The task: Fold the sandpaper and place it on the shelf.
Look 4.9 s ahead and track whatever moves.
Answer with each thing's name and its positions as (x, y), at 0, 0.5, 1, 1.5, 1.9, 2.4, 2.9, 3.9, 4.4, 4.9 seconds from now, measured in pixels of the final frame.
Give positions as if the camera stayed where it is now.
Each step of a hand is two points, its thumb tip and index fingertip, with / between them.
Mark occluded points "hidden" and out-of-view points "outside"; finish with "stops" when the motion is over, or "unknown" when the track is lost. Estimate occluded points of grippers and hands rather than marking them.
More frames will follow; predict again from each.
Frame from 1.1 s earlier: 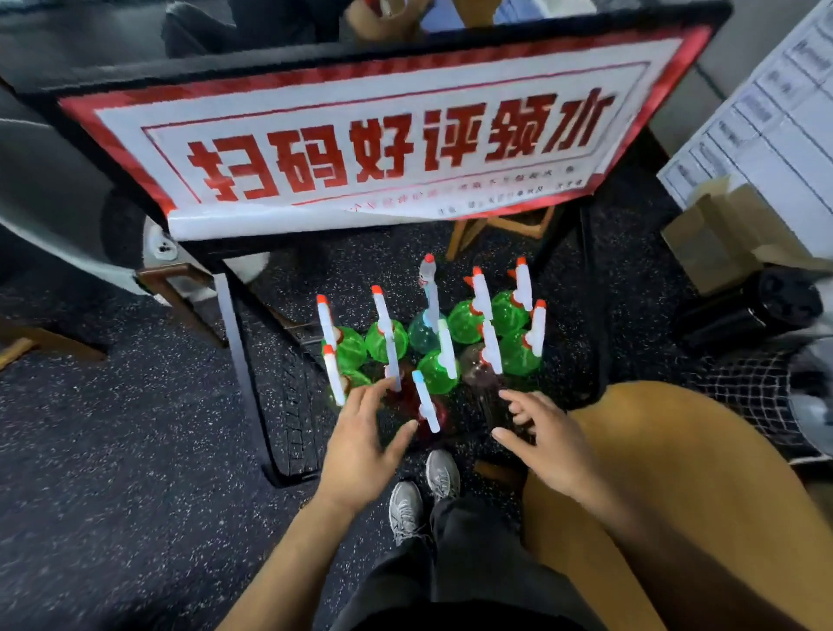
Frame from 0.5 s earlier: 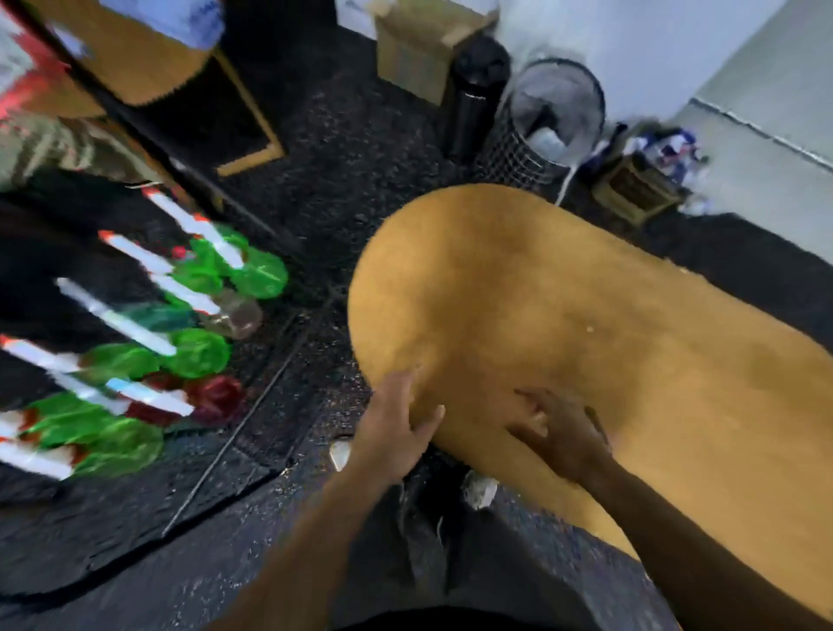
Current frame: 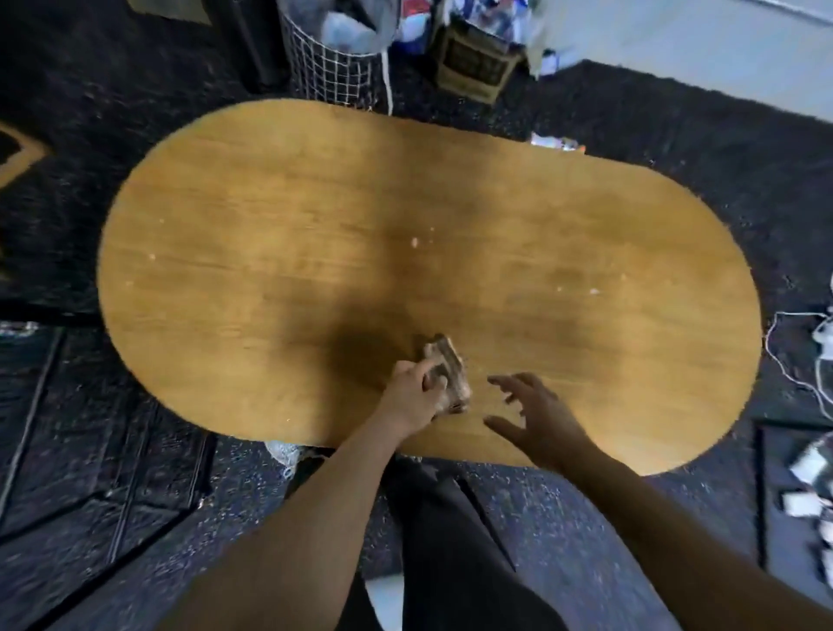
brown striped sanding cloth: (448, 373) (494, 274) hidden hidden hidden hidden hidden hidden hidden hidden
left hand: (442, 376)/(443, 357) (487, 267)/(489, 266) unknown
right hand: (486, 420)/(489, 380) (520, 324)/(529, 271) unknown

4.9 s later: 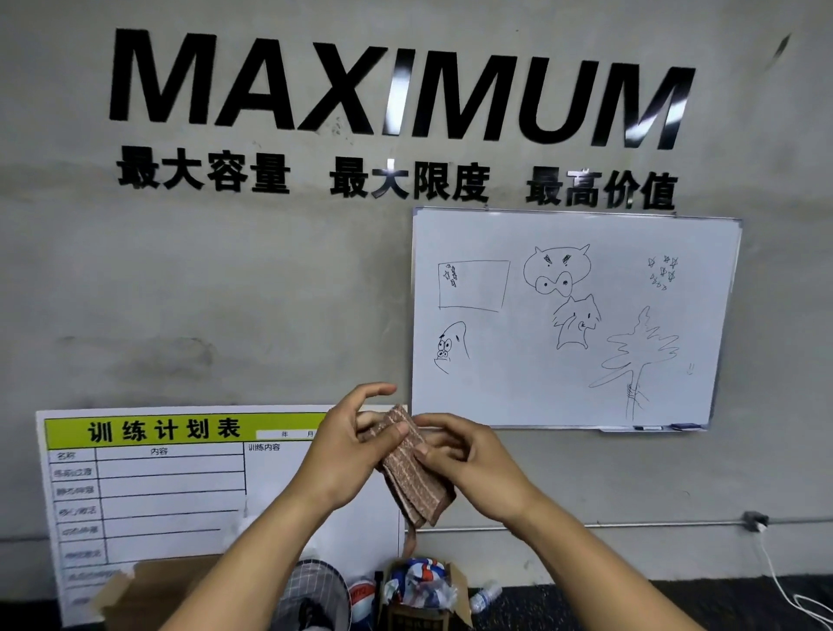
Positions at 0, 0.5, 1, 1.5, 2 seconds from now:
brown striped sanding cloth: (414, 471) outside outside outside outside
left hand: (404, 424)/(399, 388) outside/(246, 574) outside outside outside
right hand: (419, 450)/(413, 425) (306, 620)/(309, 599) outside outside outside

